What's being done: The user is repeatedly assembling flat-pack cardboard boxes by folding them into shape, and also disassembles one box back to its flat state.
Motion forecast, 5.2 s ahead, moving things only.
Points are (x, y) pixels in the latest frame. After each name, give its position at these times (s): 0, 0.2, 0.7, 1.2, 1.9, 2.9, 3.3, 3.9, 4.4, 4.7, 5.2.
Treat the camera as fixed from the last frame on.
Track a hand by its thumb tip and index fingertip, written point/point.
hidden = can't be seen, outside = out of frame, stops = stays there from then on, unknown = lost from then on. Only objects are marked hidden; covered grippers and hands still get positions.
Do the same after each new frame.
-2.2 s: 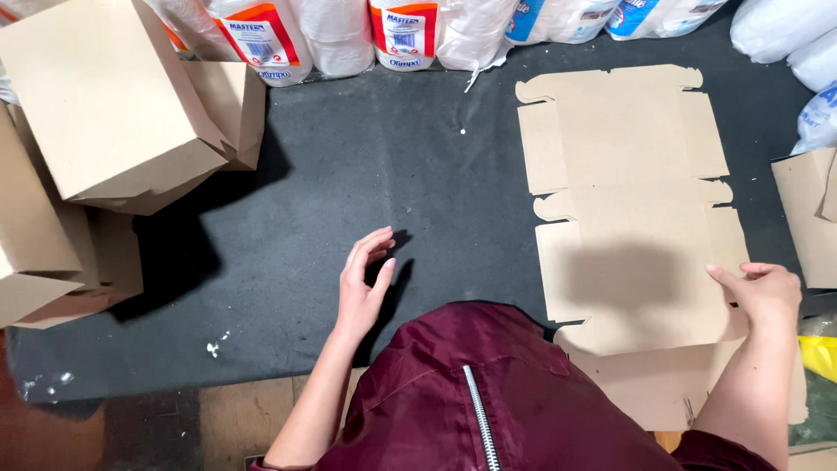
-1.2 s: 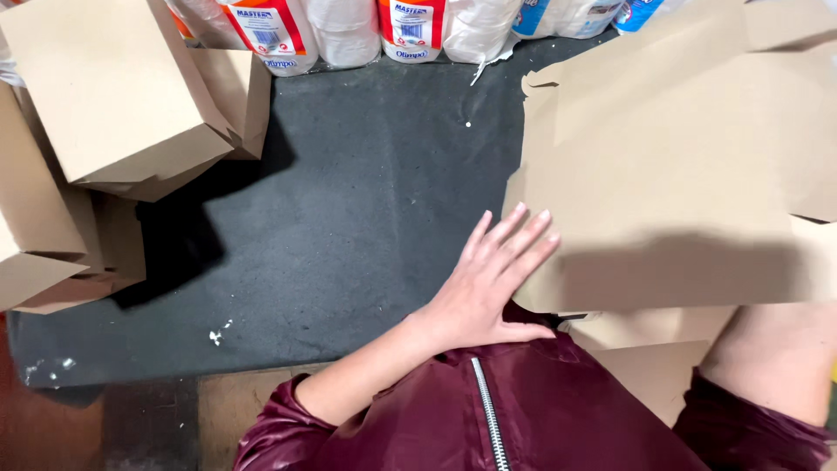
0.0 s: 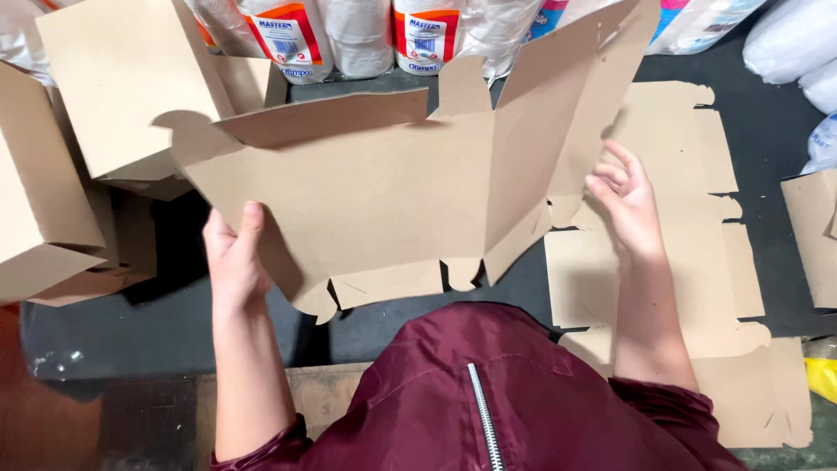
brown cardboard folding box: (445, 183) (457, 190) (459, 180) (460, 176) (460, 171) (452, 154) (447, 148) (451, 147) (447, 151) (449, 147) (465, 168)
left hand: (252, 198)/(249, 179) (317, 186)/(271, 144) (498, 271)/(511, 241) (493, 224)/(497, 227) (470, 257)/(468, 216) (410, 232)/(409, 232) (409, 233)/(409, 233) (404, 296)/(388, 236) (377, 245)/(379, 244) (389, 242)/(382, 244) (343, 229)/(287, 185)
right hand: (589, 184)/(620, 142) (603, 209)/(619, 187) (623, 229)/(619, 212) (585, 235)/(592, 234) (575, 232)/(586, 234) (458, 225)/(464, 236) (447, 228)/(448, 236) (449, 241)/(444, 223) (417, 238)/(418, 238) (411, 239)/(416, 243) (463, 248)/(491, 211)

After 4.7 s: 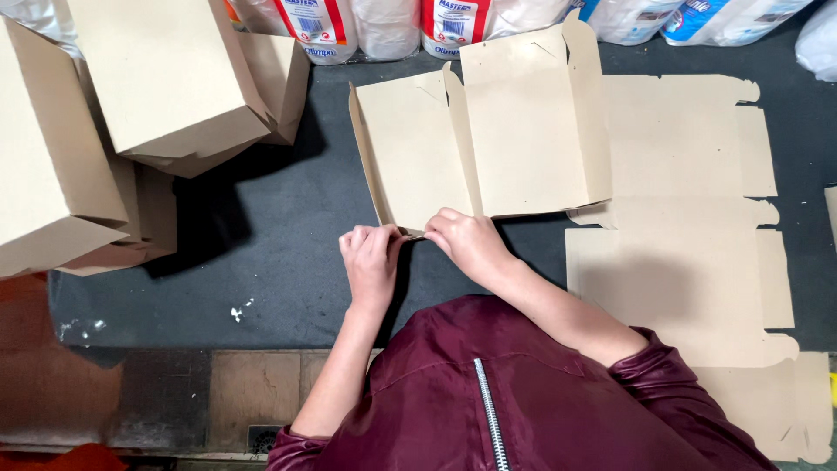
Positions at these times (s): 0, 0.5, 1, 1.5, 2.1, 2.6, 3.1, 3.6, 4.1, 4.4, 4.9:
brown cardboard folding box: (471, 139) (489, 162) (430, 145) (453, 195) (456, 195) (460, 192) (464, 193) (461, 190) stops
left hand: (405, 234)/(398, 235) (359, 218)/(304, 172) (407, 240)/(414, 236) (515, 255)/(511, 243) (504, 254)/(502, 256) (535, 263)/(532, 255) (538, 254)/(536, 257) (511, 257)/(510, 259) (463, 296)/(466, 270) (443, 295)/(463, 272) (466, 259)/(467, 256)
right hand: (427, 232)/(432, 235) (481, 246)/(513, 208) (604, 192)/(607, 115) (566, 234)/(582, 190) (572, 255)/(587, 255) (568, 257)/(576, 256) (583, 256)/(591, 258) (553, 261)/(562, 262) (496, 262)/(503, 257) (507, 258)/(510, 252) (506, 260)/(513, 253)

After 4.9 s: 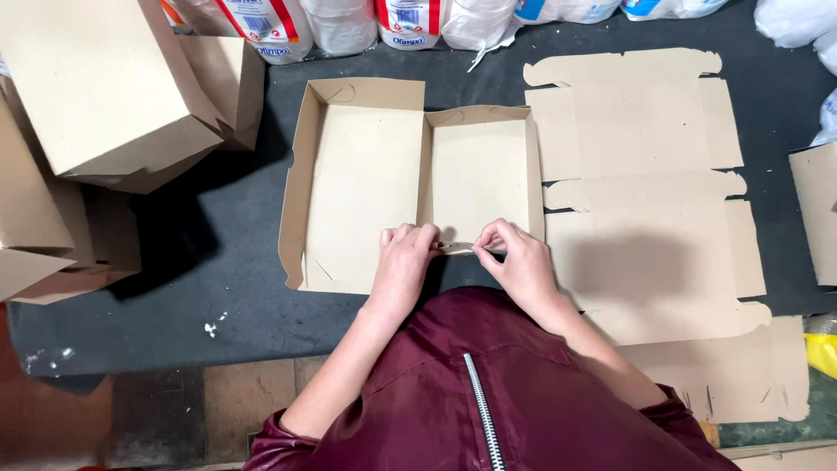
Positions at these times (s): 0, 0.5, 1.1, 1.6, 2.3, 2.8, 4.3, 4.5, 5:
brown cardboard folding box: (422, 181) (426, 182) (476, 177) (468, 173) (471, 169) (475, 168) (421, 208) (420, 212) (410, 236)
left hand: (439, 253)/(439, 250) (456, 248)/(454, 239) (401, 301)/(426, 265) (339, 251)/(360, 242) (371, 256)/(369, 255) (374, 249)/(370, 255) (349, 209)/(334, 202) (355, 213)/(353, 217) (333, 227)/(303, 182)
right hand: (479, 251)/(484, 243) (473, 249)/(481, 247) (501, 245)/(500, 240) (423, 284)/(400, 267) (433, 236)/(418, 232) (436, 235)/(420, 231) (515, 179)/(502, 166) (482, 199)/(495, 178) (532, 192)/(541, 149)

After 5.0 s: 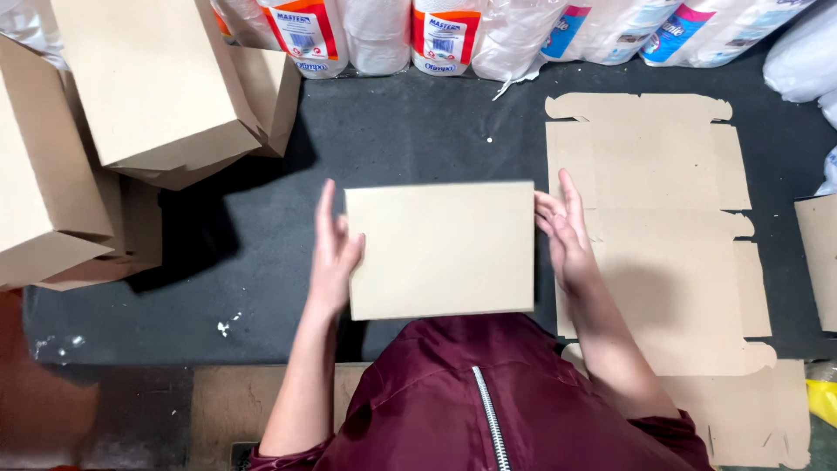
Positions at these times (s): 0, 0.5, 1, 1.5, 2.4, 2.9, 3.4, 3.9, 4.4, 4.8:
brown cardboard folding box: (441, 250) (121, 58) (157, 41) stops
brown cardboard folding box: (650, 225) (650, 225) (650, 225) (650, 225) (651, 221) (651, 221) (701, 199) (711, 192) (530, 80) (486, 175)
left hand: (365, 236)/(336, 192) (94, 109)/(14, 122) (187, 84)/(51, 89) (274, 140)/(265, 85) (327, 165)/(335, 130) (379, 193)/(390, 160) (615, 325)/(639, 264) (586, 225)/(630, 202) (382, 53)/(384, 23) (340, 188)/(342, 171)
right hand: (554, 218)/(564, 177) (649, 205)/(639, 181) (698, 280)/(732, 272) (729, 305)/(775, 310) (747, 349)/(774, 367) (763, 352)/(786, 372) unknown

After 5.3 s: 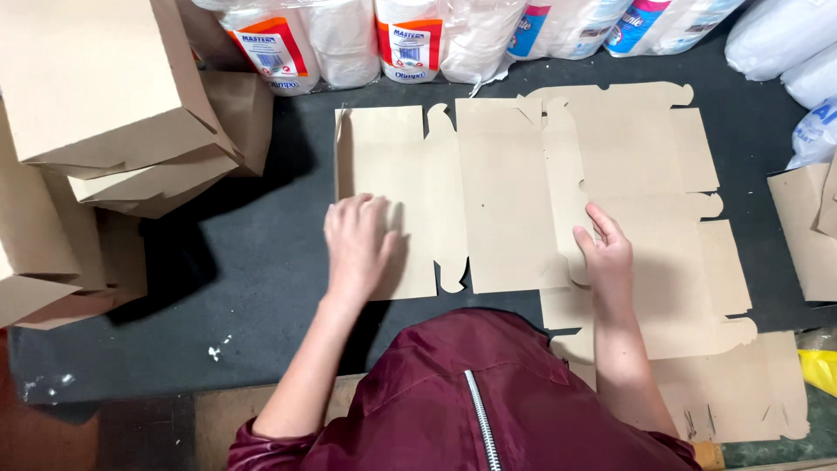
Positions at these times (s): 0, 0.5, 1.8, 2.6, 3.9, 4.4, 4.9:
brown cardboard folding box: (451, 199) (443, 197) (436, 198) (436, 198) (475, 189) (475, 188) (467, 185)
left hand: (383, 234)/(371, 197) (495, 257)/(499, 254) (487, 242)/(498, 244) (437, 287)/(444, 243) (435, 267)/(437, 269) (448, 261)/(448, 266) (452, 262)/(445, 268)
right hand: (581, 228)/(593, 206) (602, 268)/(576, 239) (542, 248)/(538, 244) (501, 247)/(504, 245) (511, 265)/(509, 260) (496, 267)/(493, 266) (475, 266)/(477, 269)

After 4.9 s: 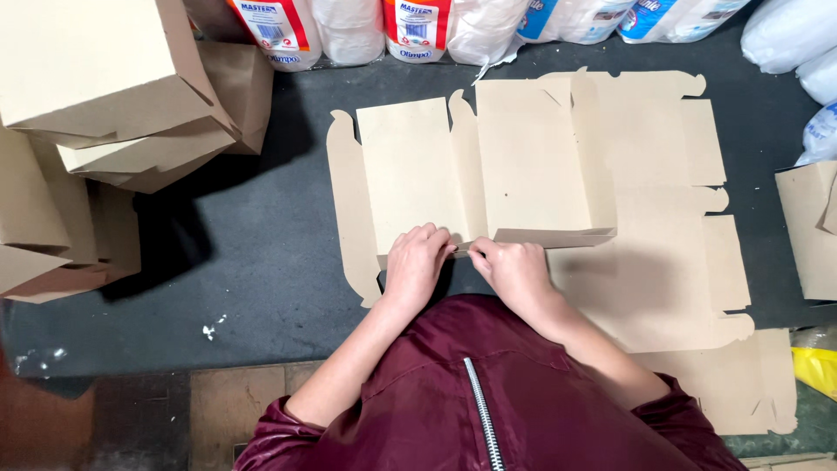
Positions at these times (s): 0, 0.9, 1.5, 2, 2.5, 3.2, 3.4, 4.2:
brown cardboard folding box: (471, 170) (482, 174) (483, 169) (483, 169) (478, 186) (410, 190) (433, 209) (444, 199)
left hand: (453, 248)/(446, 253) (393, 291)/(407, 276) (415, 269)/(398, 275) (420, 268)/(409, 271) (347, 238)/(311, 191) (441, 276)/(439, 278) (476, 280)/(473, 281) (501, 259)/(491, 262)
right hand: (476, 252)/(478, 256) (490, 256)/(500, 251) (460, 261)/(454, 262) (449, 261)/(447, 264) (494, 260)/(518, 256) (631, 190)/(614, 164) (552, 222)/(574, 182) (564, 282)/(556, 267)

